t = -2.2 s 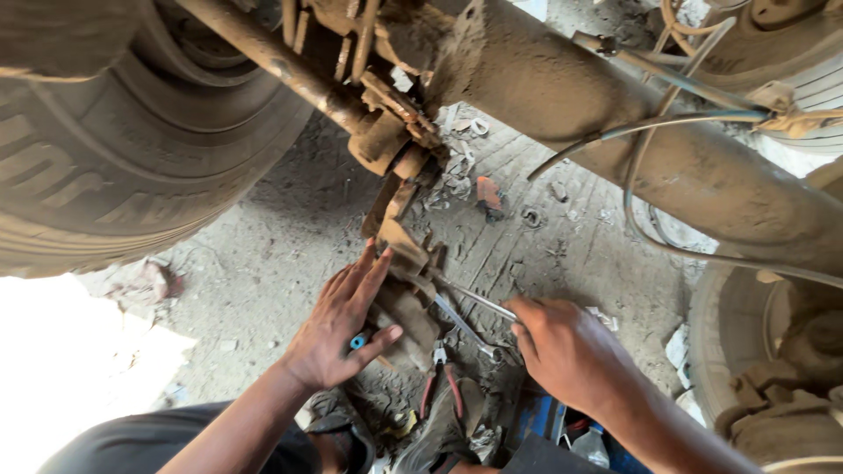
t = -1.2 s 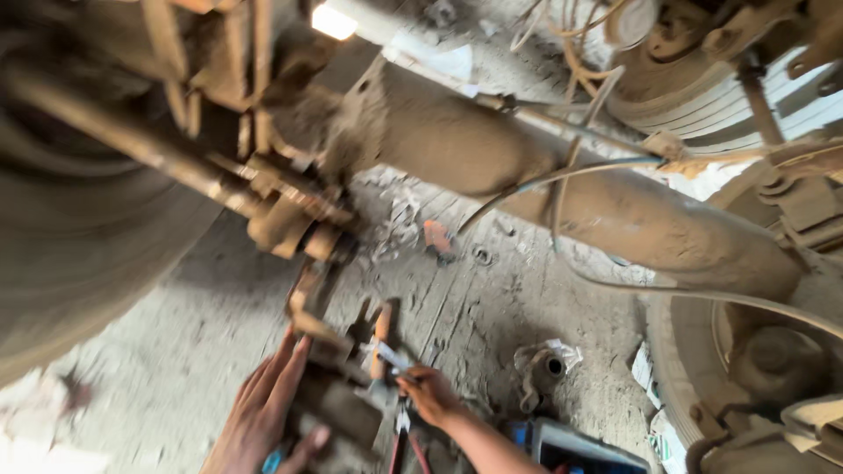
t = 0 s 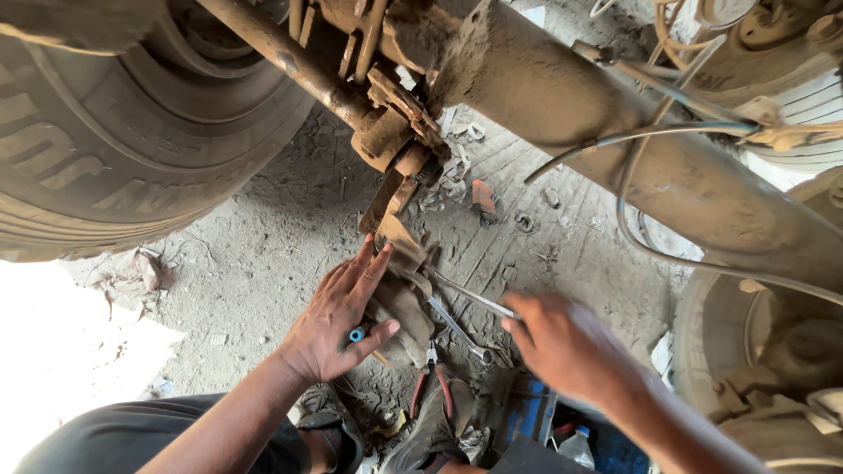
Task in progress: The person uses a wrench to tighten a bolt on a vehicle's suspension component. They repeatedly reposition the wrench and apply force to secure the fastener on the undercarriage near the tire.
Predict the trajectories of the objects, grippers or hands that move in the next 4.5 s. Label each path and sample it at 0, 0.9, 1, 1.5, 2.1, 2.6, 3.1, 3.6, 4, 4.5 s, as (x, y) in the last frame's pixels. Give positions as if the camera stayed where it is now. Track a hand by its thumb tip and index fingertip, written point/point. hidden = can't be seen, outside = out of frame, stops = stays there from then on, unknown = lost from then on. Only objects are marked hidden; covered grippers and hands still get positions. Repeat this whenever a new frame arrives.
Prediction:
large steel open-end wrench: (490, 304) (419, 294) (434, 304) (480, 333) (482, 303) (447, 305) (424, 307) (408, 288) (425, 281) (448, 308)
left hand: (395, 326)/(381, 241) (379, 329)/(362, 247) (415, 316)/(399, 234) (346, 341)/(337, 268) (366, 334)/(353, 247) unknown
right hand: (503, 320)/(510, 313) (413, 287)/(404, 282) (426, 311)/(417, 305) (490, 366)/(489, 338) (500, 328)/(499, 318) (469, 361)/(460, 326) (429, 324)/(425, 306) (382, 288)/(380, 279) (407, 280)/(407, 269) (442, 311)/(443, 301)

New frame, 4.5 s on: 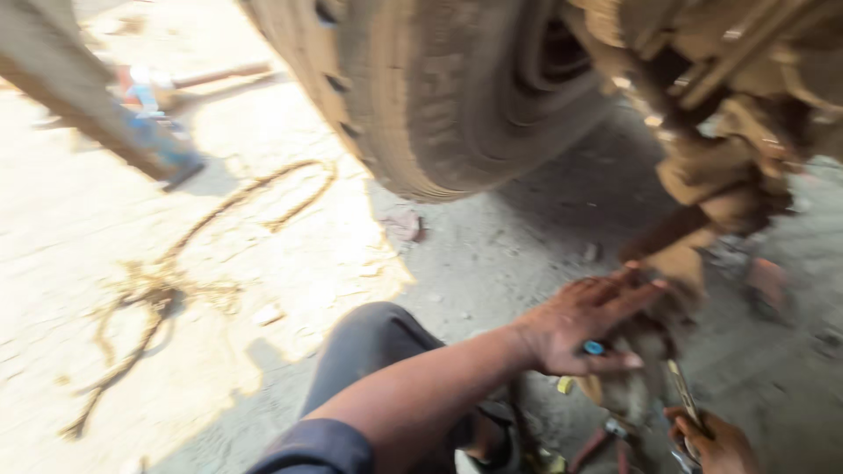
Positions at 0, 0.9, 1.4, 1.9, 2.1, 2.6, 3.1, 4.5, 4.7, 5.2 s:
large steel open-end wrench: (684, 395) (810, 399) (774, 396) (671, 358) (649, 355) (717, 424) (791, 419) (663, 386) (680, 421) outside
left hand: (642, 368)/(660, 283) (662, 372)/(684, 284) (661, 370)/(680, 282) (656, 365)/(672, 284) (653, 367)/(670, 283) (655, 371)/(661, 285) (651, 371)/(667, 282) (649, 376)/(664, 289) (646, 371)/(663, 278) (621, 384)/(605, 276)
right hand: (674, 393)/(677, 383) outside/(833, 430) (787, 428)/(784, 405) (650, 351)/(679, 331) (626, 347)/(624, 328) (730, 470)/(723, 462) (823, 472)/(829, 455) (638, 383)/(636, 370) (630, 414)/(622, 417) (665, 431)/(628, 432)

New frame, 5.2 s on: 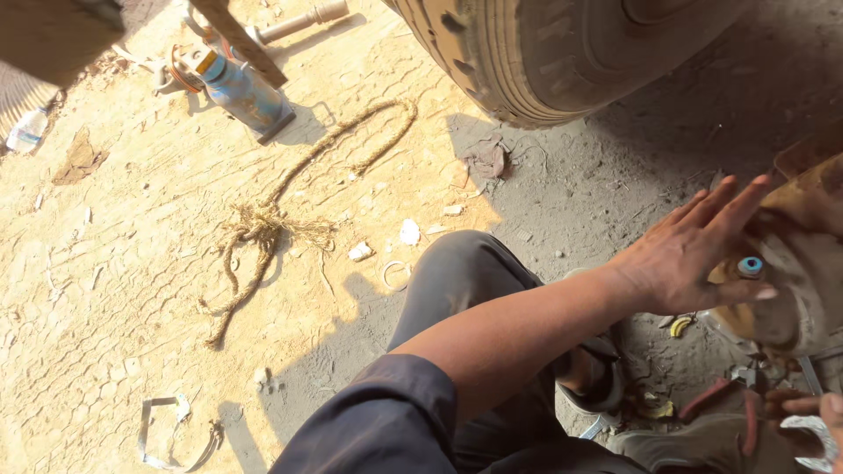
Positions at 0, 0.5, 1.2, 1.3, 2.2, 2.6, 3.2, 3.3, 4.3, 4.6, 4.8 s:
large steel open-end wrench: (817, 441) outside outside outside outside outside outside outside (775, 284) (794, 286) (807, 289)
left hand: (781, 298)/(766, 173) (697, 283)/(690, 179) (766, 248)/(759, 132) (768, 245)/(756, 130) (763, 245)/(751, 179) (821, 257)/(777, 146) (831, 266)/(776, 157) (833, 266)/(777, 157) (829, 258)/(783, 139) (823, 261)/(784, 144) (803, 257)/(802, 131)
right hand: (817, 368)/(761, 371) (694, 273)/(663, 284) outside outside outside outside outside outside (763, 290)/(763, 283) (774, 297)/(767, 301) (792, 297)/(778, 304)

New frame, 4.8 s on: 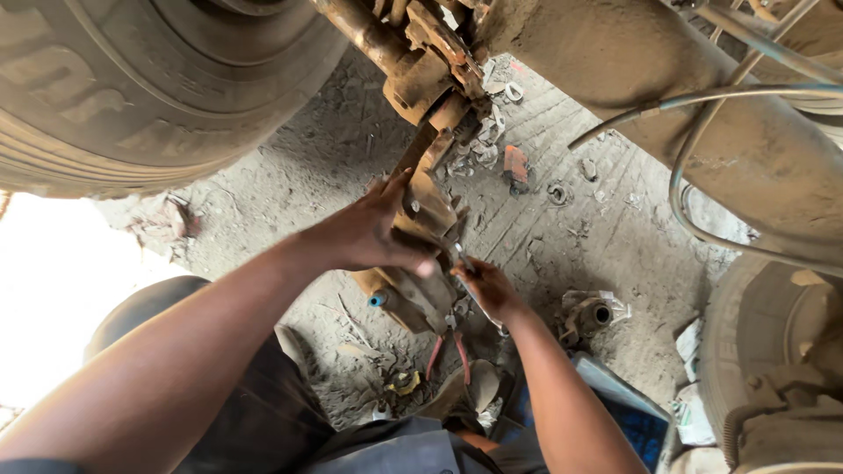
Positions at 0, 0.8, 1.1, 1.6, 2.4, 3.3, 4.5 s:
large steel open-end wrench: (462, 259) (491, 271) (538, 272) (528, 253) (508, 273) (456, 243) (543, 249)
left hand: (431, 275)/(403, 167) (446, 221)/(409, 179) (456, 225)/(411, 178) (455, 220)/(411, 172) (434, 231)/(406, 191) (445, 220)/(409, 176) (446, 220)/(406, 170)
right hand: (457, 269)/(453, 275) (495, 290)/(490, 296) (554, 307)/(550, 282) (579, 263)/(571, 268) (538, 297)/(541, 289) (441, 251)/(423, 243) (515, 246)/(514, 248)

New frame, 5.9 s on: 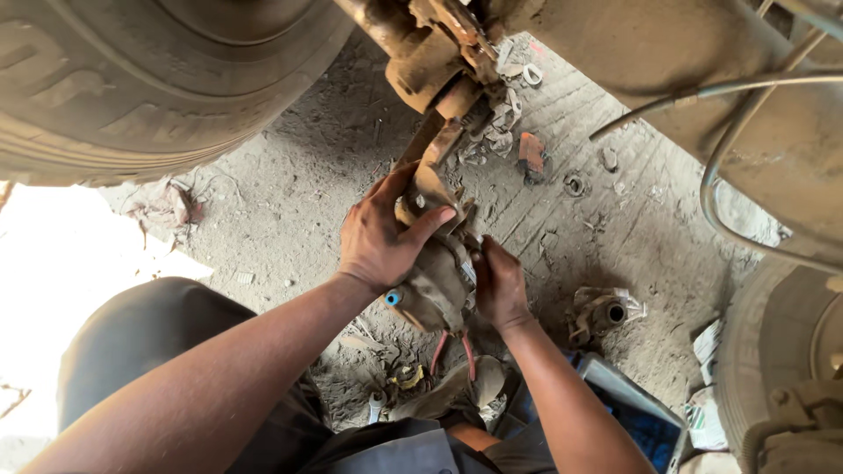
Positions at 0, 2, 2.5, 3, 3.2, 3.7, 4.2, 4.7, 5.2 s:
large steel open-end wrench: (479, 253) (485, 239) (519, 219) (548, 214) (554, 218) (480, 239) (483, 246) (557, 247) (502, 252)
left hand: (451, 211)/(412, 164) (458, 219)/(423, 176) (452, 213)/(414, 166) stops
right hand: (481, 252)/(479, 253) (482, 245)/(479, 236) (536, 245)/(538, 235) (508, 220)/(513, 235) (512, 231)/(522, 242) (486, 230)/(472, 222) (482, 247)/(472, 238) (540, 241)/(517, 220) (506, 260)/(502, 258)

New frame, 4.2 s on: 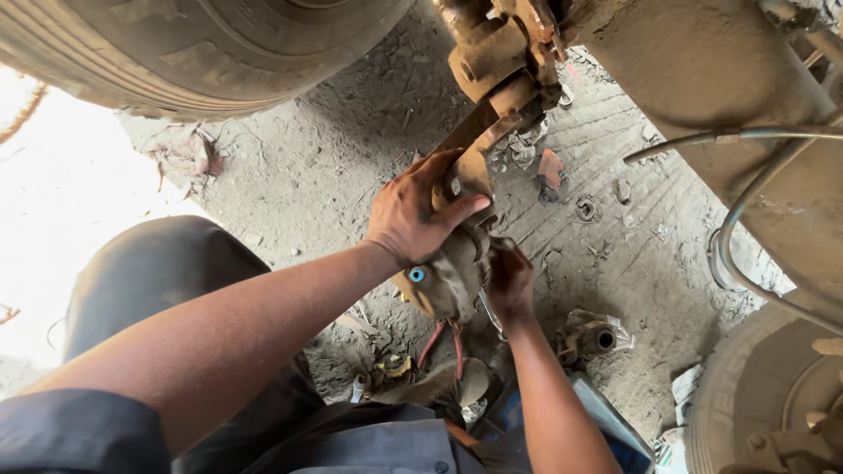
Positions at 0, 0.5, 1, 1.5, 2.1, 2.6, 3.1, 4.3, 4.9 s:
large steel open-end wrench: (498, 250) (577, 261) (518, 258) (489, 245) (544, 276) (526, 242) (509, 257) (472, 200) (491, 210)
left hand: (486, 202)/(455, 149) (487, 204)/(452, 149) (485, 205)/(452, 152) (482, 206)/(450, 152) (484, 205)/(454, 154) (474, 205)/(452, 163) (456, 200)/(444, 164) (448, 197)/(439, 164) (459, 202)/(447, 170)
right hand: (497, 251)/(488, 241) (562, 253)/(542, 228) (521, 267)/(516, 264) (475, 255)/(464, 248) (545, 293)/(548, 270) (555, 266)/(549, 272) (516, 266)/(506, 255) (450, 208)/(455, 239) (487, 225)/(482, 216)

